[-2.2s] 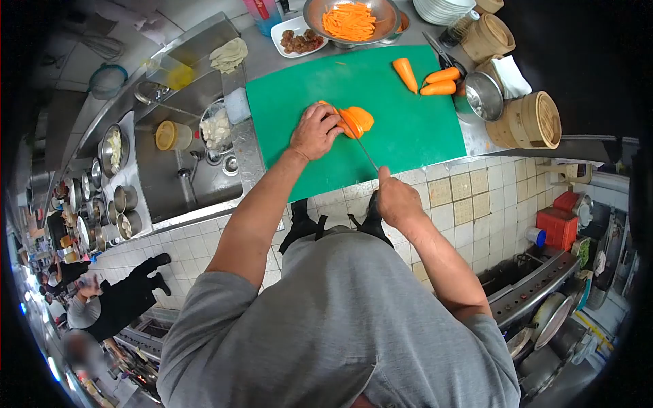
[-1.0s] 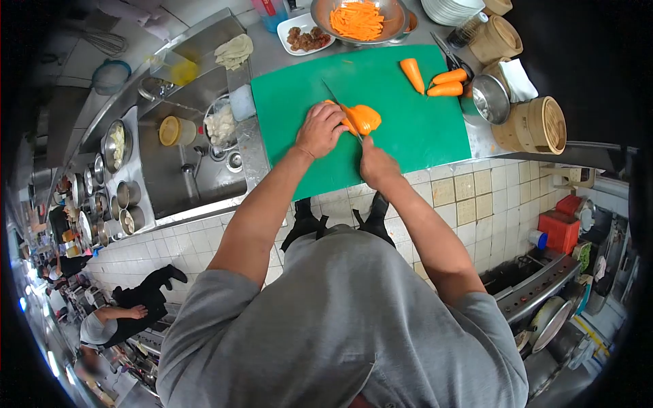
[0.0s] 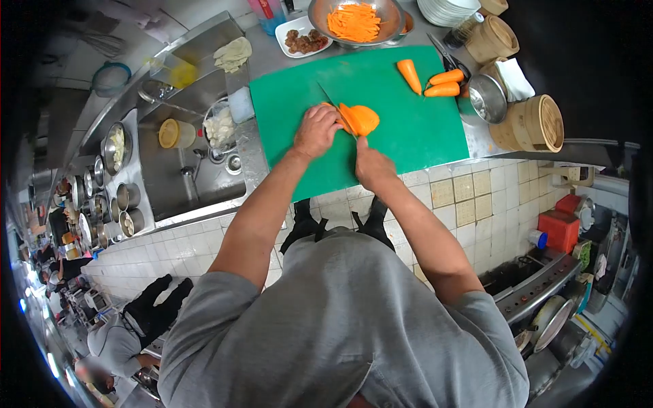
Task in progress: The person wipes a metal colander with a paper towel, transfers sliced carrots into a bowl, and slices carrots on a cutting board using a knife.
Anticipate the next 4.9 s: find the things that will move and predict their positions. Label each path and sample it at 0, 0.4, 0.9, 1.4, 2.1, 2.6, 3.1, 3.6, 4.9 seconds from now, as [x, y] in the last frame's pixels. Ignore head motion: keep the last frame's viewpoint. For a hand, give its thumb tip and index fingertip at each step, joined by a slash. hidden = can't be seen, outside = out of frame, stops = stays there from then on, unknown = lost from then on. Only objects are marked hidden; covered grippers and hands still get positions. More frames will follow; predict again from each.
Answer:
chef's knife with black handle: [353, 133] [352, 131] [366, 154] [350, 130] [357, 143] [360, 150] [346, 130] [359, 150] [349, 136]
left hand: [340, 127]/[338, 118] [333, 117]/[333, 112] [331, 117]/[331, 112] [332, 116]/[332, 113] [327, 112]/[327, 109] [327, 112]/[328, 109] [325, 110]/[325, 106] stops
right hand: [367, 159]/[367, 153] [364, 156]/[364, 150] [383, 185]/[382, 175] [363, 154]/[362, 149] [373, 174]/[373, 166] [376, 181]/[375, 172] [358, 155]/[359, 149] [375, 180]/[374, 171] [362, 163]/[362, 155]

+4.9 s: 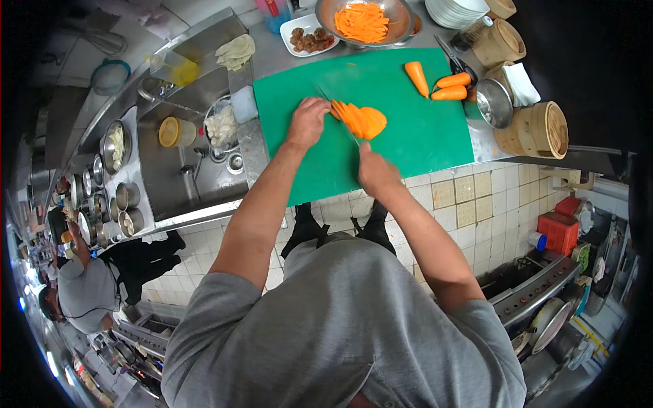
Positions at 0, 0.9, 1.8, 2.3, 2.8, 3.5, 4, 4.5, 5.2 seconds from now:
chef's knife with black handle: [354, 138] [358, 146] [406, 107] [411, 112] stops
carrot being sliced: [356, 120] hidden [361, 119] [361, 119] [363, 121] [369, 124] [369, 131] [368, 134] [354, 136]
right hand: [369, 166]/[368, 158] [374, 175]/[374, 167] [418, 133]/[425, 125] [427, 218]/[419, 221] [438, 170]/[430, 168] [381, 132]/[378, 115] [381, 145]/[375, 122] [379, 143]/[379, 127] [366, 153]/[357, 131]

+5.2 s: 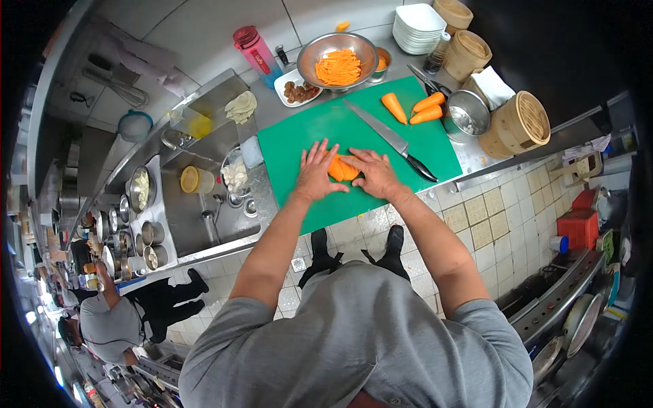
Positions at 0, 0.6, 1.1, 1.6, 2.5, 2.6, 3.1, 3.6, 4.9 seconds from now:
chef's knife with black handle: [395, 141] [395, 141] [394, 139] [396, 149] [379, 168] [378, 169] [371, 165] [369, 164] [364, 165]
left hand: [348, 183]/[337, 146] [341, 188]/[333, 153] [354, 184]/[353, 153] [364, 179]/[367, 160] [332, 174]/[356, 160] [330, 175]/[355, 162] [329, 176]/[356, 161] [331, 176]/[356, 161] [335, 173]/[349, 163]
right hand: [354, 181]/[343, 163] [348, 182]/[337, 165] [388, 162]/[387, 142] [412, 170]/[408, 150] [389, 187]/[390, 183] [388, 189]/[389, 186] [382, 186]/[383, 182] [379, 186]/[380, 181] [371, 186]/[372, 180]

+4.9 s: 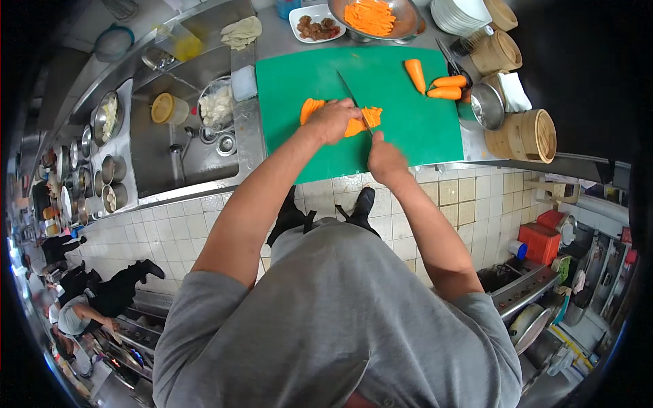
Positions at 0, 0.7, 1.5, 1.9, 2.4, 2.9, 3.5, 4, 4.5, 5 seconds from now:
chef's knife with black handle: [367, 123] [364, 121] [361, 125] [356, 126] [357, 124] [359, 125] [358, 127] [356, 131] [354, 123] [350, 127]
left hand: [341, 125]/[358, 118] [342, 128]/[356, 120] [345, 126]/[349, 122] [346, 122]/[348, 119] [304, 101]/[314, 87] [308, 135]/[330, 94] [320, 120]/[336, 116] stops
right hand: [378, 148]/[380, 142] [375, 149]/[375, 143] [370, 153]/[371, 146] [365, 153]/[367, 146] [366, 151]/[369, 145] [368, 152]/[368, 146] [366, 153]/[367, 149] [365, 158]/[368, 153] [363, 154]/[366, 147] [357, 153]/[360, 147]

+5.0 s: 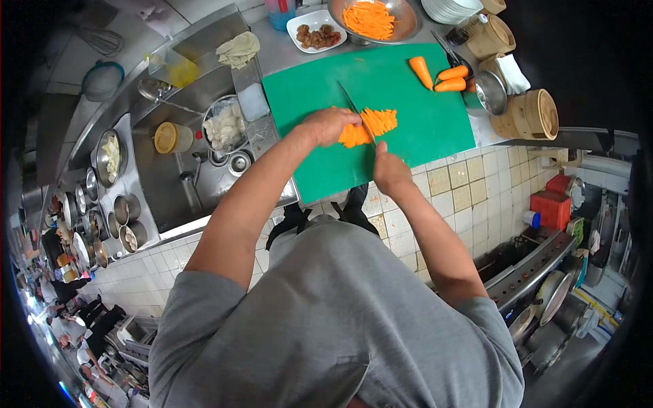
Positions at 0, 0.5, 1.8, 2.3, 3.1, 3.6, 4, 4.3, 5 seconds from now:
chef's knife with black handle: [370, 134] [365, 126] [362, 135] [355, 125] [359, 135] [354, 132] [350, 124] stops
left hand: [339, 130]/[355, 124] [339, 132]/[355, 126] [338, 130]/[349, 126] [339, 134]/[346, 128] [339, 129]/[345, 124] [341, 131]/[344, 128] [340, 129]/[342, 127] [340, 131]/[340, 130] [323, 112]/[326, 107]
right hand: [382, 159]/[383, 152] [378, 150]/[379, 145] [372, 159]/[374, 151] [368, 153]/[370, 145] [368, 156]/[371, 151] [363, 160]/[366, 152] [360, 155]/[362, 147] [361, 160]/[363, 153] [358, 153]/[360, 147]

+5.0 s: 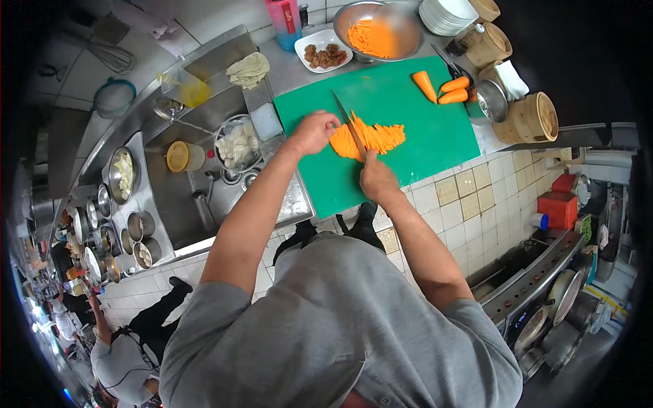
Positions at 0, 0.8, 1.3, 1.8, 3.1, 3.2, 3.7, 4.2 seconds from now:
chef's knife with black handle: [360, 144] [357, 148] [353, 141] [352, 136] [344, 136] [344, 139] [347, 148] [339, 136]
left hand: [334, 130]/[338, 125] [336, 142]/[343, 139] [337, 142]/[343, 139] [338, 143]/[341, 139] [331, 142]/[333, 139] stops
right hand: [370, 168]/[371, 162] [365, 167]/[369, 165] [363, 165]/[365, 159] [360, 160]/[363, 154] [357, 166]/[359, 158] [356, 164]/[357, 155] [356, 169]/[357, 162] [350, 159]/[353, 152]

